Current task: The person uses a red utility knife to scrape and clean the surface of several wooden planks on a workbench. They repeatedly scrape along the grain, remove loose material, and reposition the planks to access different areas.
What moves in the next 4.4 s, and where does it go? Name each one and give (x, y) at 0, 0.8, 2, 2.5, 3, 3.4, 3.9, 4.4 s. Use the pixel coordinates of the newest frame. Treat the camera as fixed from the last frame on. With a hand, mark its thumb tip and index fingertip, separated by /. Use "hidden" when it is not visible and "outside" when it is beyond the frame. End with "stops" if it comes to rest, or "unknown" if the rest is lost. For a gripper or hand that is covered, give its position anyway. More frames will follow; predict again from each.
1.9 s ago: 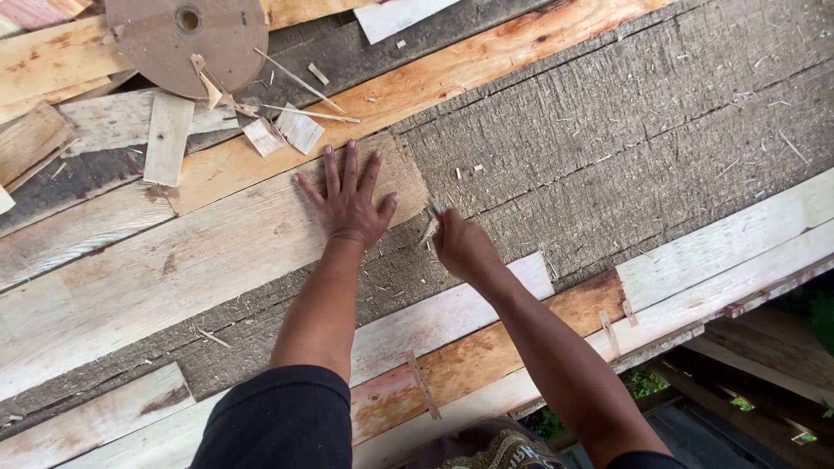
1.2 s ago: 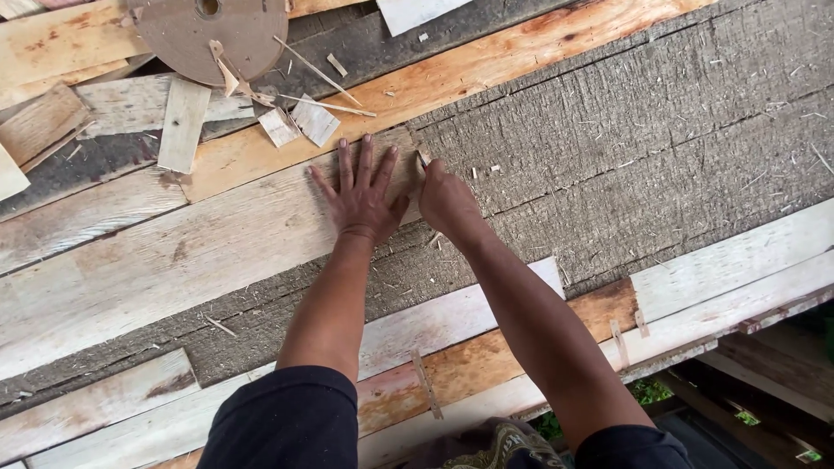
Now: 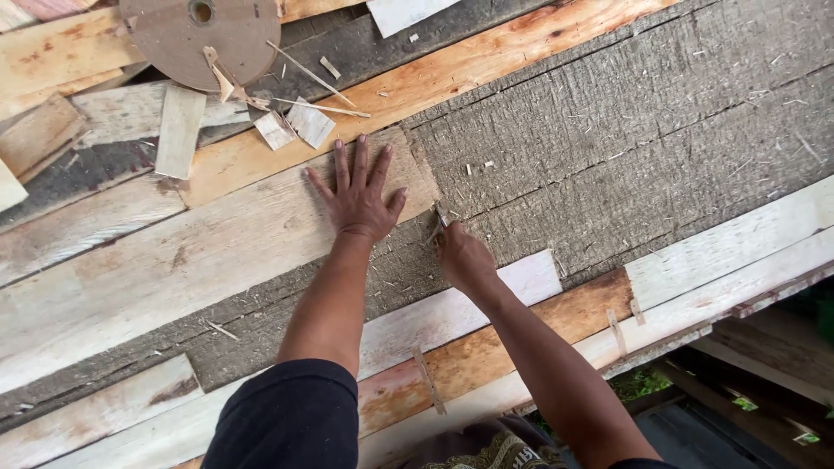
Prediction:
red utility knife: (443, 219) (422, 174) (415, 160) (428, 190) (414, 149) (406, 133) (426, 179) (431, 192)
right hand: (438, 246)/(447, 244) (411, 198)/(419, 198) (413, 183)/(421, 183) (422, 215)/(430, 214) (409, 174)/(418, 176) (401, 158)/(413, 158) (425, 204)/(432, 201) (426, 219)/(434, 216)

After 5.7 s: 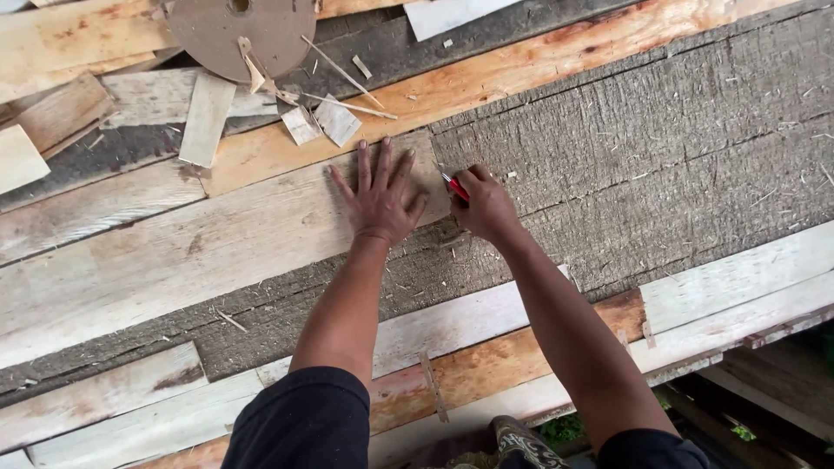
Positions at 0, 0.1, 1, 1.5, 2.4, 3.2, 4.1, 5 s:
red utility knife: (456, 188) (462, 199) (455, 228) (569, 353) (569, 397) (465, 207) (472, 202) (473, 201)
long wide pale veneer plank: (202, 249) (202, 249) (202, 249) (202, 249) (202, 249) (202, 249) (104, 287) (111, 280)
left hand: (423, 195)/(412, 151) (422, 196)/(411, 151) (423, 196)/(412, 152) (417, 203)/(421, 190) (417, 373)/(420, 363) (353, 285)/(314, 255) (331, 275)/(287, 246) (335, 277)/(286, 248)
right hand: (456, 202)/(452, 185) (460, 213)/(457, 196) (452, 235)/(458, 229) (564, 329)/(563, 327) (561, 379)/(570, 371) (453, 219)/(463, 214) (453, 195)/(458, 187) (456, 193)/(460, 184)

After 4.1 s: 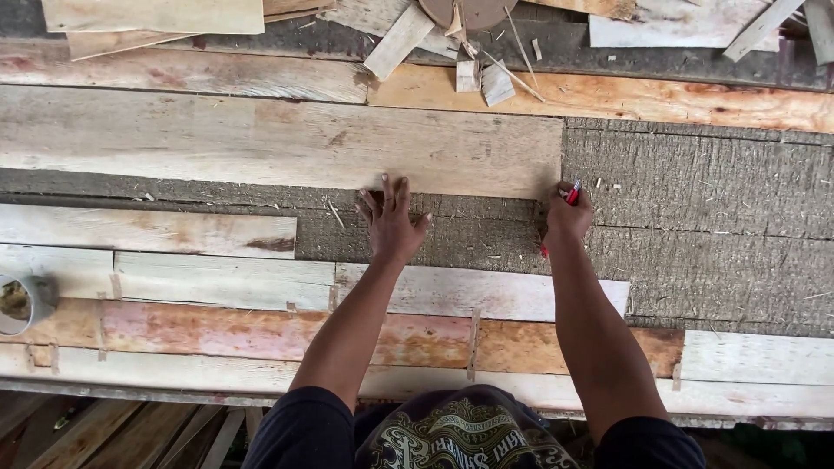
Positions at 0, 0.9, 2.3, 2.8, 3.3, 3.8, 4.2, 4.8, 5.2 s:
red utility knife: (568, 202) (568, 202) (269, 187) (224, 175) (263, 170) (333, 210) (337, 208) (415, 363) (452, 456)
long wide pale veneer plank: (267, 143) (269, 142) (211, 131) (192, 131) (212, 134) (247, 135) stops
left hand: (428, 216)/(404, 177) (430, 219)/(403, 177) (158, 201)/(122, 168) (138, 177)/(105, 142) (140, 179)/(110, 143) (263, 231)/(262, 196) (285, 236)/(288, 205) (358, 339)/(373, 312) (386, 383)/(399, 365)
right hand: (554, 190)/(561, 185) (557, 190)/(563, 184) (261, 193)/(259, 156) (212, 180)/(212, 145) (249, 172)/(252, 148) (323, 213)/(336, 210) (329, 210)/(342, 207) (402, 351)/(411, 350) (440, 444)/(453, 445)

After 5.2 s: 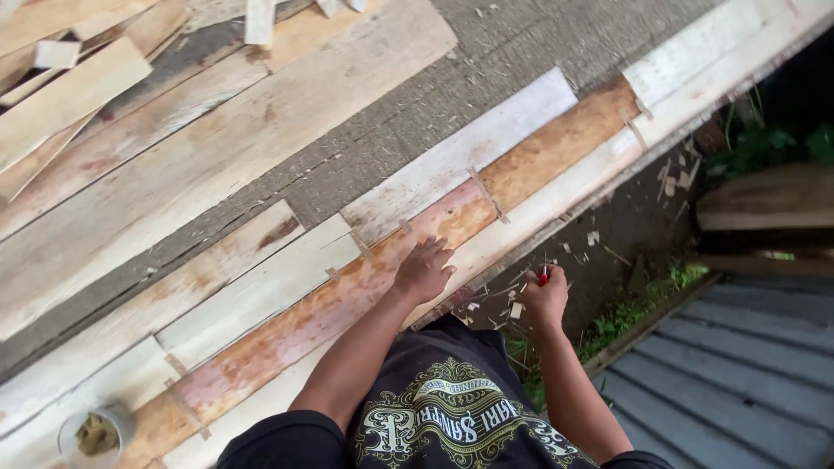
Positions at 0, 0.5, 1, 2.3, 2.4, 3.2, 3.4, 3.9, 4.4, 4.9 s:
red utility knife: (543, 278) (409, 230) (260, 253) (185, 126) (202, 152) (212, 226) (218, 230) (213, 235) (210, 234) (153, 248)
short veneer strip with dark streak: (68, 104) (68, 104) (68, 104) (63, 173) (77, 202) (141, 300) (138, 301) (134, 305) (133, 305) (53, 317)
left hand: (454, 271)/(453, 254) (325, 279)/(326, 295) (164, 299)/(164, 294) outside outside (17, 366)/(20, 350) (13, 366)/(18, 351) (42, 357)/(23, 351) (44, 359)/(25, 352) outside
right hand: (528, 276)/(539, 271) (391, 233)/(400, 228) (239, 259)/(253, 252) (159, 122)/(164, 110) (182, 148)/(181, 135) (200, 243)/(203, 225) (207, 244)/(218, 225) (204, 250)/(211, 234) (199, 247)/(202, 236) (141, 261)/(144, 248)

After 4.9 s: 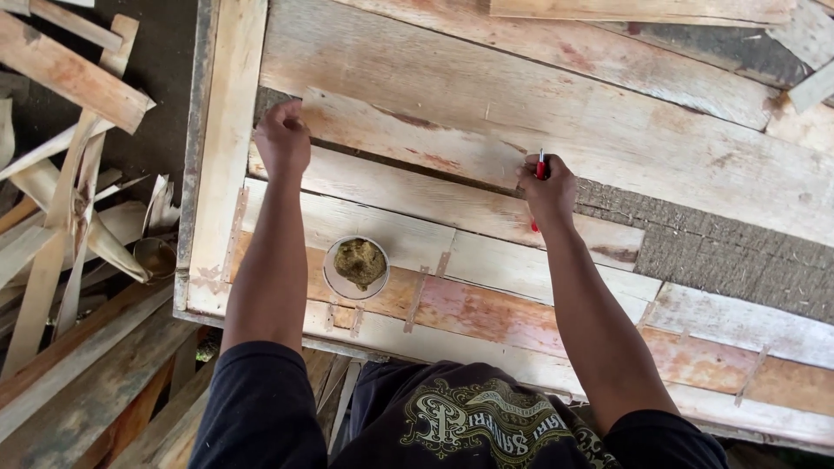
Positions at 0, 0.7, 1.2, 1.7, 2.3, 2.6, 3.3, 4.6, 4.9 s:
red utility knife: (540, 173) (504, 163) (500, 164) (502, 163) (504, 162) (506, 162) (507, 166) (486, 143) (356, 94)
short veneer strip with dark streak: (412, 139) (378, 134) (375, 137) (376, 137) (377, 138) (379, 137) (382, 141) (374, 133) (378, 139)
left hand: (295, 123)/(304, 110) (274, 128)/(271, 109) (357, 145)/(309, 99) (360, 144)/(314, 102) (361, 140)/(312, 101) (362, 139)/(316, 100) (366, 138)/(320, 100) (364, 135)/(315, 103) (362, 132)/(319, 102)
right hand: (520, 172)/(529, 162) (486, 170)/(494, 159) (482, 169)/(491, 162) (483, 167)/(492, 160) (485, 165)/(492, 161) (488, 166)/(492, 162) (487, 168)/(494, 165) (467, 152)/(483, 141) (346, 100)/(340, 79)

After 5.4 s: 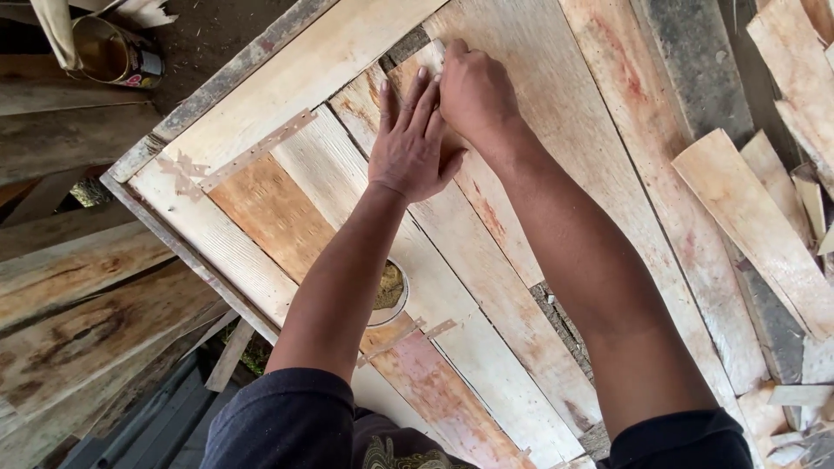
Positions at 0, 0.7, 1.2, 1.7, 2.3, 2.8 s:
red utility knife: (474, 93) (439, 47) hidden hidden (474, 112) (488, 131)
left hand: (468, 150)/(449, 89) (456, 135)/(435, 81) (455, 130)/(436, 83) (456, 133)/(435, 83) stops
right hand: (451, 74)/(457, 66) (453, 71)/(455, 64) (459, 83)/(460, 85) (473, 110)/(470, 105) (495, 143)/(488, 135) (510, 168)/(502, 156)

